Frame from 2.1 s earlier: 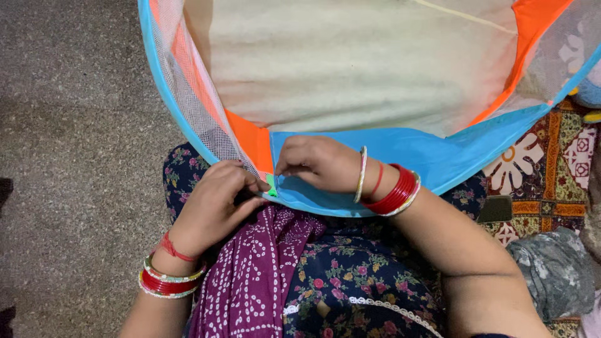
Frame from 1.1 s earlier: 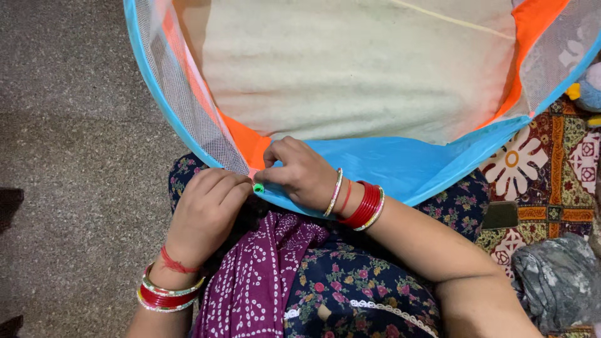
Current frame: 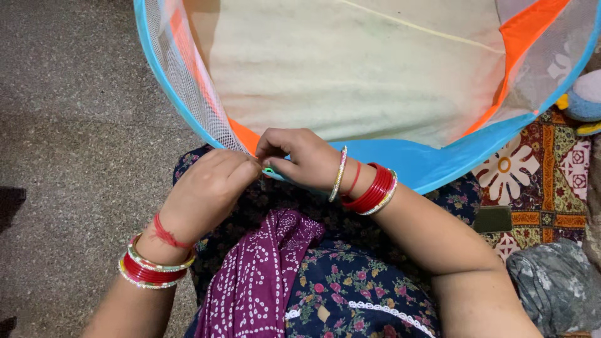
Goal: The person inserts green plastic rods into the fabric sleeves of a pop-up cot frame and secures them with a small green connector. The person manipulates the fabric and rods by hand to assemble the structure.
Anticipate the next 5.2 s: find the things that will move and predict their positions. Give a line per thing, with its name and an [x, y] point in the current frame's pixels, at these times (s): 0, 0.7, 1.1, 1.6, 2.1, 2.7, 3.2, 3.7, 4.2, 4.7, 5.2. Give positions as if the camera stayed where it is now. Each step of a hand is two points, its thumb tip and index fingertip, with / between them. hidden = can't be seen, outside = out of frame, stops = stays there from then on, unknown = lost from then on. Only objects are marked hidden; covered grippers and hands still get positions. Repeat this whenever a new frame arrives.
pop-up mesh cot with blue and orange trim: [359, 77] [352, 62] [352, 59] [353, 61] [352, 61] [350, 59] [350, 61] [353, 64] [357, 64] stops
sewing needle with white thread: hidden [263, 159] [263, 156] [392, 157] outside [282, 165] [278, 168] [280, 164] [288, 161] [292, 157] [286, 154]
left hand: [247, 181]/[256, 172] [261, 145]/[255, 146] [261, 145]/[255, 142] [262, 145]/[257, 142] [260, 142]/[257, 135] [259, 136]/[254, 131] [262, 151]/[256, 139] [267, 149]/[260, 143] [279, 150]/[272, 147] [287, 150]/[280, 148] [276, 148]/[270, 144]
right hand: [268, 163]/[261, 156] [279, 166]/[273, 163] [275, 157]/[271, 160] [396, 135]/[394, 136] outside [288, 169]/[286, 166] [288, 176]/[287, 170] [284, 176]/[282, 170] [290, 173]/[286, 166] [294, 165]/[287, 167] [294, 163]/[284, 157]

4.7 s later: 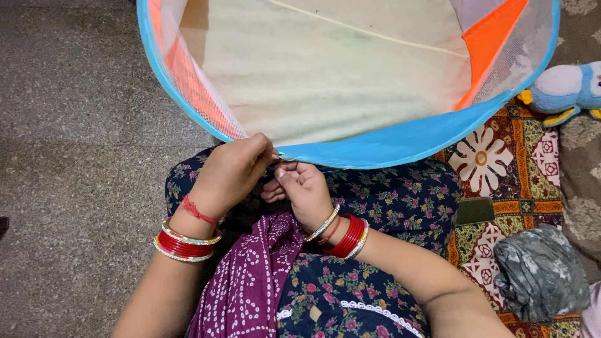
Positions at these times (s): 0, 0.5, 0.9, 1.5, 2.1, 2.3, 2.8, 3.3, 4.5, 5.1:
pop-up mesh cot with blue and orange trim: [340, 69] [336, 67] [334, 70] [331, 77] [330, 87] [331, 87] [336, 90] stops
sewing needle with white thread: [279, 162] [272, 159] [276, 138] [282, 107] [366, 29] hidden hidden hidden hidden hidden
left hand: [272, 155]/[265, 153] [262, 154]/[256, 150] [249, 162]/[242, 161] [243, 177]/[237, 174] [245, 205]/[239, 201] [240, 207]/[238, 202] [233, 211]/[229, 208] [234, 210]/[228, 205] [226, 191]/[223, 177] [217, 201]/[224, 180]
right hand: [281, 170]/[275, 172] [280, 168]/[270, 163] [292, 148]/[292, 147] [295, 94]/[291, 103] [407, 3]/[402, 21] [334, 65]/[333, 67] [265, 194]/[262, 193] [265, 195]/[260, 191] [258, 192]/[258, 190] [258, 197]/[247, 187]

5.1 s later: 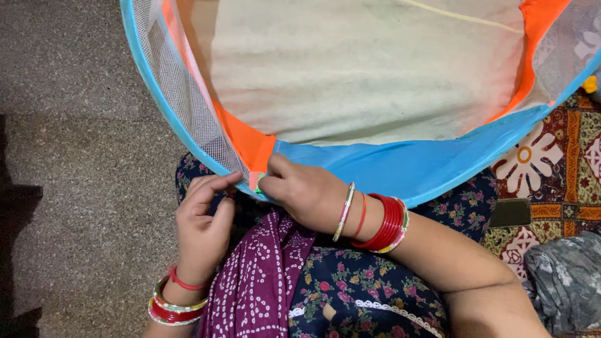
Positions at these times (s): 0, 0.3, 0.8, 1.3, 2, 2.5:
pop-up mesh cot with blue and orange trim: [368, 84] [364, 84] [356, 77] [352, 67] [352, 62] [351, 56]
sewing needle with white thread: hidden hidden hidden [272, 173] [267, 168] [261, 165]
left hand: [230, 197]/[237, 176] [239, 195]/[237, 179] [245, 187]/[242, 178] [256, 176]/[248, 172] [260, 164]/[254, 161] [260, 150]/[255, 149]
right hand: [272, 196]/[260, 185] [272, 193]/[252, 182] [269, 188]/[264, 182] [279, 164]/[277, 154] [282, 153]/[290, 138] [288, 150]/[288, 136]

